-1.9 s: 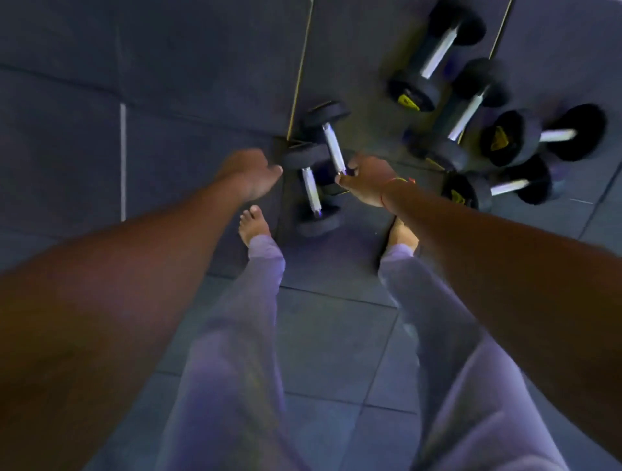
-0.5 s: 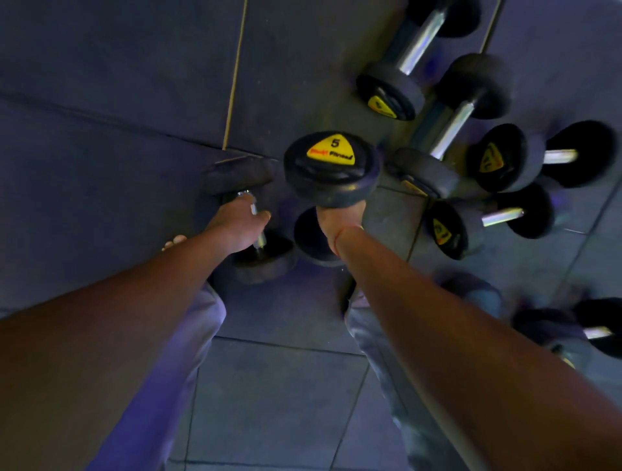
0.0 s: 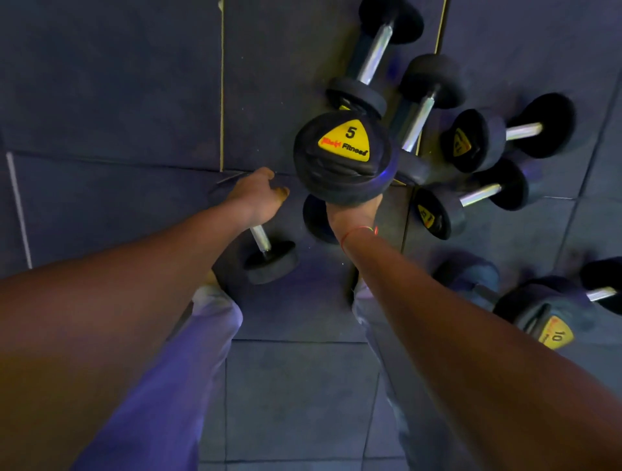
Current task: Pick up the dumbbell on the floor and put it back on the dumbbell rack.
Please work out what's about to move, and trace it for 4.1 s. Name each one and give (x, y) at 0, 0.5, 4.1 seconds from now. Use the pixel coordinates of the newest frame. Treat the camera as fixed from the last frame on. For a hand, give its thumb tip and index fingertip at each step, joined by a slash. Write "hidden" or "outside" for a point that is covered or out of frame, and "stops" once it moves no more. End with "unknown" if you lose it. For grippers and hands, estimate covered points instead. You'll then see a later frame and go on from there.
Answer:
black 5 kg dumbbell: (342, 180) (478, 136) hidden
left hand: (288, 185)/(273, 176) (365, 70)/(335, 52) unknown
right hand: (333, 188)/(353, 176) (404, 158)/(419, 160) unknown

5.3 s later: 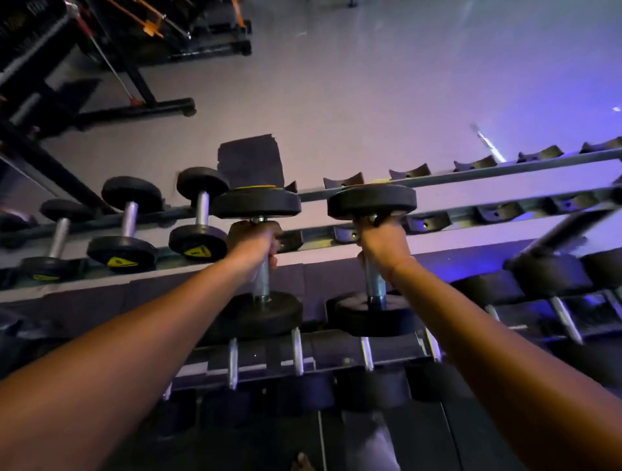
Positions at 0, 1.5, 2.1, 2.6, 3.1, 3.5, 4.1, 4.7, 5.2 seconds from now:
black 5 kg dumbbell: (373, 260) (350, 195) (346, 192) stops
black 5 kg dumbbell: (259, 262) (276, 209) (272, 199) stops
left hand: (282, 230)/(281, 239) (297, 193)/(277, 203) (477, 213)/(481, 180) unknown
right hand: (353, 213)/(357, 228) (341, 176)/(360, 182) (529, 245)/(582, 246) unknown

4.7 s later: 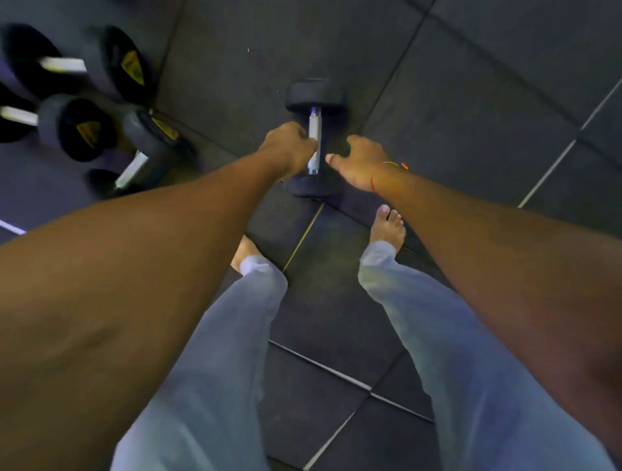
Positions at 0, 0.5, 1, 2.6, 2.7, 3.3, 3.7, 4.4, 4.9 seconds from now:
black 7.5 kg dumbbell: (315, 139) (316, 141) (313, 156) outside outside hidden outside outside outside
left hand: (310, 139)/(304, 139) (323, 120)/(312, 126) (321, 134)/(315, 143) outside unknown
right hand: (328, 155)/(348, 147) (297, 155)/(307, 153) (298, 170)/(306, 167) outside outside unknown

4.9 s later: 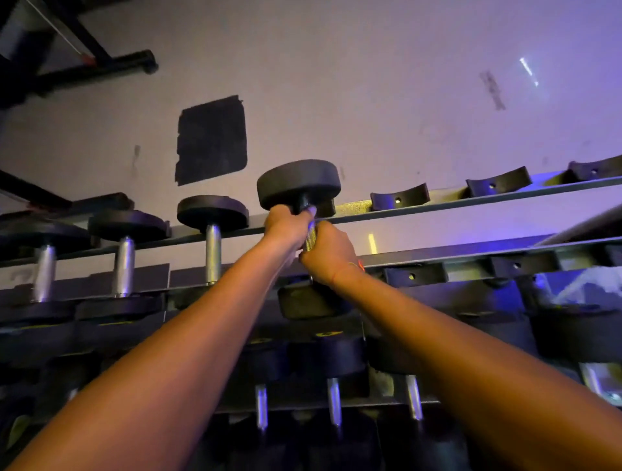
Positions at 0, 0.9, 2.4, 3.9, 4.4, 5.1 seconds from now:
left hand: (314, 206)/(306, 213) (300, 221)/(283, 244) unknown
right hand: (302, 250)/(307, 237) (334, 248)/(343, 233) unknown

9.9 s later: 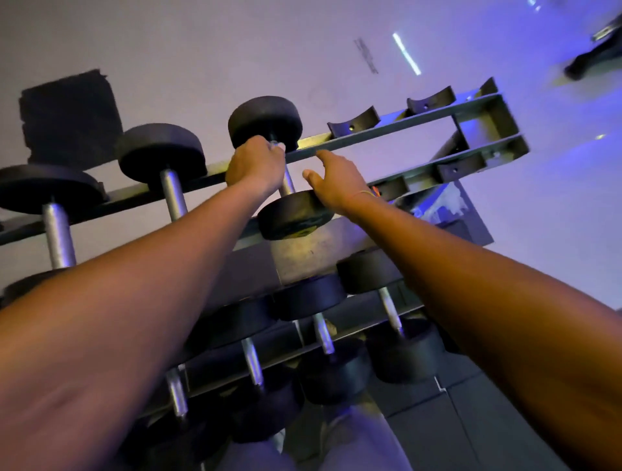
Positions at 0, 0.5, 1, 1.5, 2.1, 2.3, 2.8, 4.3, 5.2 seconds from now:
left hand: (277, 141)/(272, 154) (425, 337)/(404, 286) outside outside outside outside outside outside outside
right hand: (305, 171)/(319, 155) (473, 373)/(517, 337) outside outside outside outside outside outside outside

